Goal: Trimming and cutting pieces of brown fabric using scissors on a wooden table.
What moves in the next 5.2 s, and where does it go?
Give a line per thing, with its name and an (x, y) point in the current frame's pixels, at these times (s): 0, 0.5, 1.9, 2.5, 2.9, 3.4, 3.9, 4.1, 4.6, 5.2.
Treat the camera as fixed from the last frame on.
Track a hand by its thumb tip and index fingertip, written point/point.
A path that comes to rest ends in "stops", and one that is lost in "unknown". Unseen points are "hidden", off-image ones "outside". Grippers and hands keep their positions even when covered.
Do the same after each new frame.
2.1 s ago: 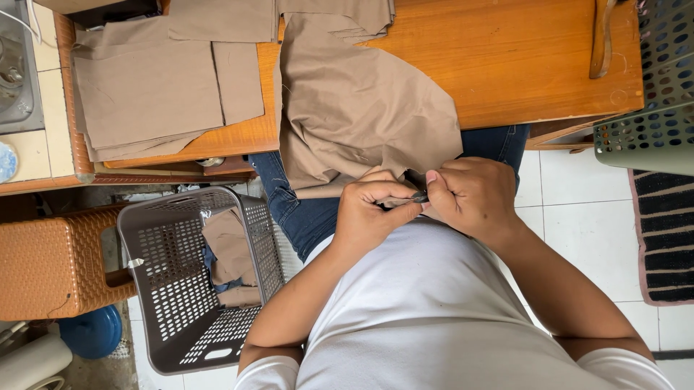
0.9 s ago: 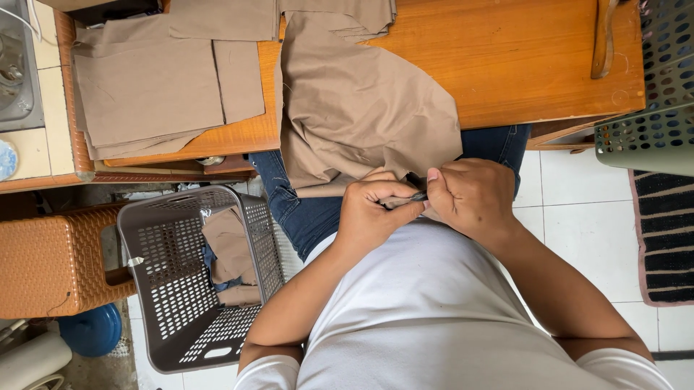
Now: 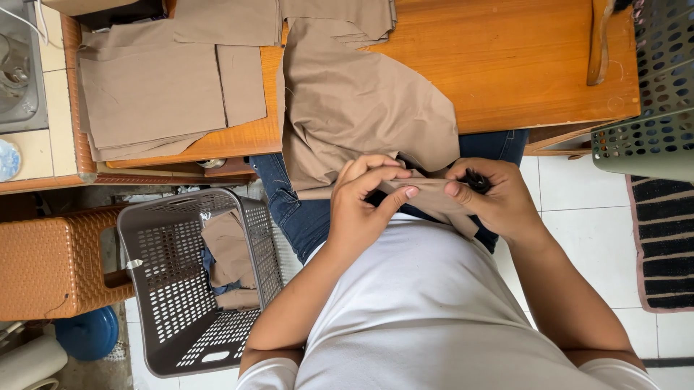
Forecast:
black thread snips: (475, 181) (471, 193) (433, 196) (431, 198) (433, 202) (429, 204) (428, 201) (428, 200) (427, 200) (423, 197)
left hand: (418, 187)/(409, 171) (399, 176)/(393, 183) (428, 206)/(425, 193) (429, 208)/(426, 197) (428, 214)/(427, 203) (427, 212)/(425, 201) stops
right hand: (445, 187)/(451, 182) (442, 195)/(445, 208) (444, 164)/(466, 204) (445, 164)/(471, 206) (439, 168)/(468, 208) (435, 172)/(468, 210) (440, 167)/(471, 210) (441, 166)/(470, 208) (442, 166)/(463, 209) (443, 163)/(463, 207)

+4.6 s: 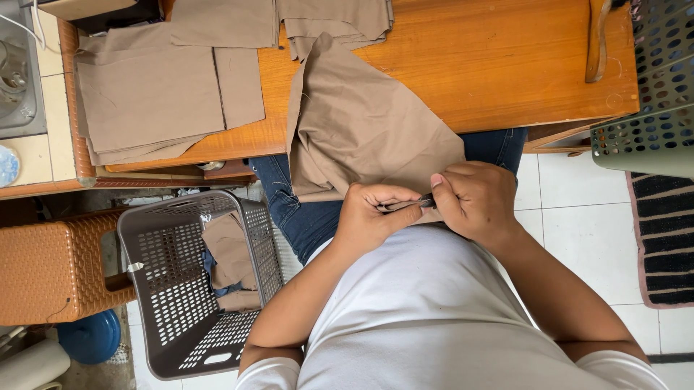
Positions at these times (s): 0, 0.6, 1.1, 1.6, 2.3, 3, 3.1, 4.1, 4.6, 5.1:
left hand: (425, 211)/(423, 198) (423, 211)/(423, 197) (426, 209)/(424, 198) (423, 211)/(423, 199) (424, 214)/(424, 192) (421, 207)/(416, 176) (421, 207)/(416, 177) (415, 206)/(412, 182) stops

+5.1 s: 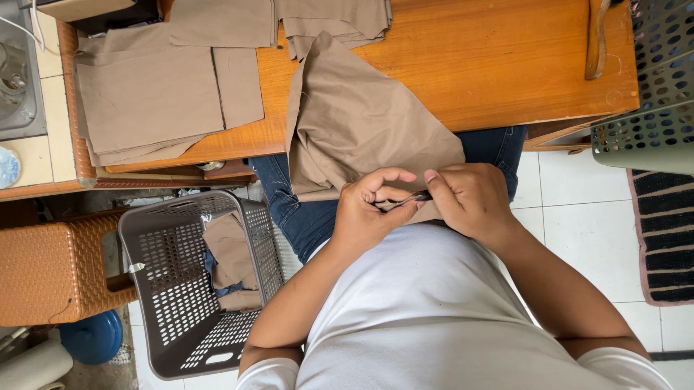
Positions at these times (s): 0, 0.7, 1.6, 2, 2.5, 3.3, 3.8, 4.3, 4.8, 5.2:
large brown fabric piece: (367, 131) (365, 131) (365, 131) (364, 130) (365, 130) (365, 131) (365, 131) (365, 129) (372, 134) (362, 85)
black thread snips: (423, 196) (421, 198) (420, 202) (418, 202) (418, 203) (418, 204) (422, 199) (465, 208) (461, 222) (473, 161)
left hand: (420, 206)/(415, 182) (419, 208)/(416, 183) (421, 211)/(419, 182) (425, 213)/(418, 179) (424, 215)/(417, 179) (425, 216)/(420, 175) (425, 213)/(416, 175) (406, 187)/(399, 146) (434, 140)/(460, 118) outside
right hand: (433, 165)/(461, 207) (431, 166)/(461, 208) (430, 168)/(449, 210) (432, 171)/(445, 210) (429, 170)/(447, 209) (426, 171)/(444, 210) (431, 165)/(443, 207) (430, 214)/(434, 212) (428, 226)/(429, 224) (446, 159)/(450, 175)

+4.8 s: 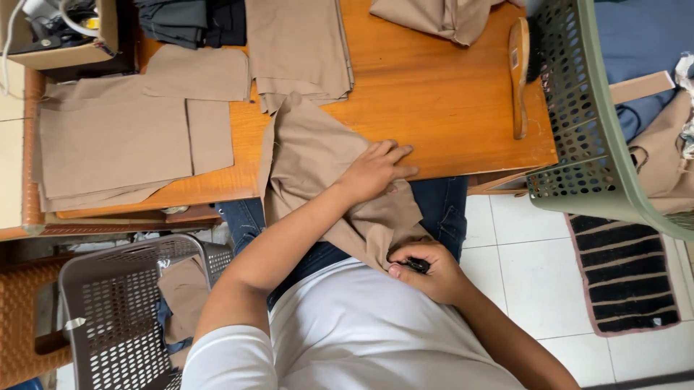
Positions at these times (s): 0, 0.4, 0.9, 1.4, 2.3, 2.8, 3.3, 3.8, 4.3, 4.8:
large brown fabric piece: (336, 184) (327, 142) (330, 180) (322, 200) (324, 255) (324, 254) (327, 242) (326, 256) (316, 252) (293, 254)
black thread snips: (416, 264) (426, 208) (437, 188) (423, 190) (437, 246) (433, 245) (429, 247) (461, 220) (476, 209) (453, 226)
left hand: (393, 188)/(414, 171) (287, 43)/(288, 38) (278, 137)/(283, 139) (231, 153)/(251, 162) (288, 255)/(289, 250) (294, 256)/(279, 230) (267, 250)/(263, 236) (276, 267)/(254, 266) (217, 265)/(218, 251) (154, 267)/(152, 248)
right hand: (387, 269)/(389, 266) (403, 206)/(407, 221) (416, 186)/(410, 193) (399, 192)/(403, 205) (409, 259)/(410, 257) (404, 288)/(398, 242) (398, 273)/(397, 224) (441, 240)/(430, 213) (452, 225)/(446, 200) (423, 234)/(427, 204)

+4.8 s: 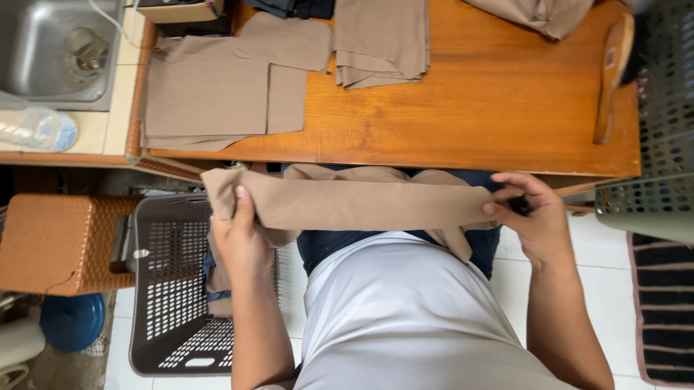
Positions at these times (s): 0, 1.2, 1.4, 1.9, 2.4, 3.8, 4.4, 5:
large brown fabric piece: (358, 203) (377, 194) (375, 197) (384, 199) (385, 196) (405, 197) (431, 194) (422, 189)
black thread snips: (519, 204) (521, 207) (526, 213) (506, 233) (492, 233) (557, 206) (674, 206) (669, 203)
left hand: (241, 189)/(240, 174) (229, 174)/(222, 181) (224, 173)/(216, 184) (328, 182)/(290, 151) (378, 204)/(373, 218) (323, 178)/(315, 189) (334, 199)/(326, 205) (316, 174)/(294, 157)
right hand: (485, 209)/(495, 179) (476, 212)/(510, 217) (480, 214)/(519, 222) (451, 254)/(490, 246) (449, 250)/(482, 243) (511, 209)/(546, 211) (684, 181)/(673, 181) (622, 186)/(658, 200)

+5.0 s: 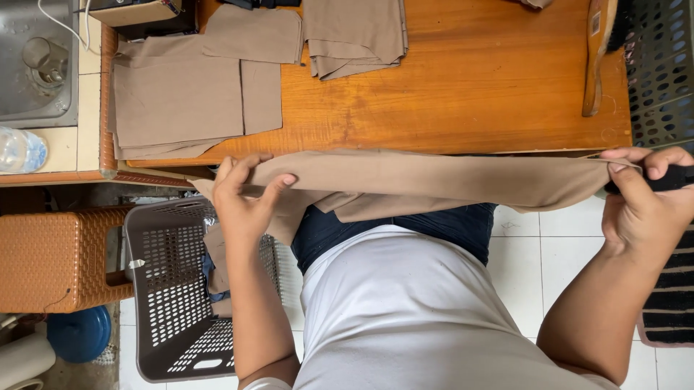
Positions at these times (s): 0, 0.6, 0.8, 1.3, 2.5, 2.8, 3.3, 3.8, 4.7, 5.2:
large brown fabric piece: (407, 182) (404, 184) (402, 184) (399, 188) (367, 214) (364, 208) (361, 208) (354, 210) (362, 213) (352, 219)
black thread snips: (661, 179) (654, 178) (654, 178) (644, 176) (479, 206) (495, 208) (480, 224) (495, 203) (485, 214) (439, 205)
left hand: (294, 176)/(270, 159) (264, 187)/(263, 183) (263, 186)/(257, 184) (276, 194)/(268, 189) (287, 239)/(271, 221) (263, 226)/(262, 222) (247, 190)/(247, 178) (254, 212)/(249, 199) (260, 209)/(272, 211) (330, 228)/(337, 220)
right hand: (613, 163)/(651, 176) (601, 166)/(636, 180) (608, 160)/(642, 176) (603, 157)/(634, 174) (433, 225)/(468, 225) (445, 220)/(480, 226) (438, 236)/(469, 240) (459, 216)/(484, 220) (462, 220)/(482, 223) (459, 191)/(430, 210)

